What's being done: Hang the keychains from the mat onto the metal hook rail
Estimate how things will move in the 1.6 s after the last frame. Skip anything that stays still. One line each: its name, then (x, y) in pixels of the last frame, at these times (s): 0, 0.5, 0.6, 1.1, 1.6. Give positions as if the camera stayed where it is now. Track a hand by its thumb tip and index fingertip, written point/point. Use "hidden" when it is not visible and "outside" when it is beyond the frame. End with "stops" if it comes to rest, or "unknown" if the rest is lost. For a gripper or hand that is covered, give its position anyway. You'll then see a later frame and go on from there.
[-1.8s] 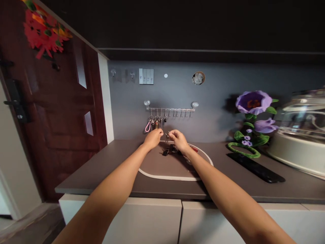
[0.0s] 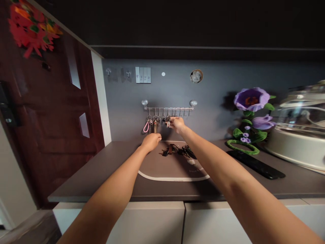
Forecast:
left hand: (160, 139)/(161, 141) (164, 142)/(164, 142) (164, 143)/(164, 144) (166, 151)/(165, 151) (168, 155)/(168, 154)
right hand: (171, 119)/(170, 118) (171, 124)/(170, 122) (171, 125)/(171, 124) (175, 142)/(172, 140) (174, 145)/(170, 145)

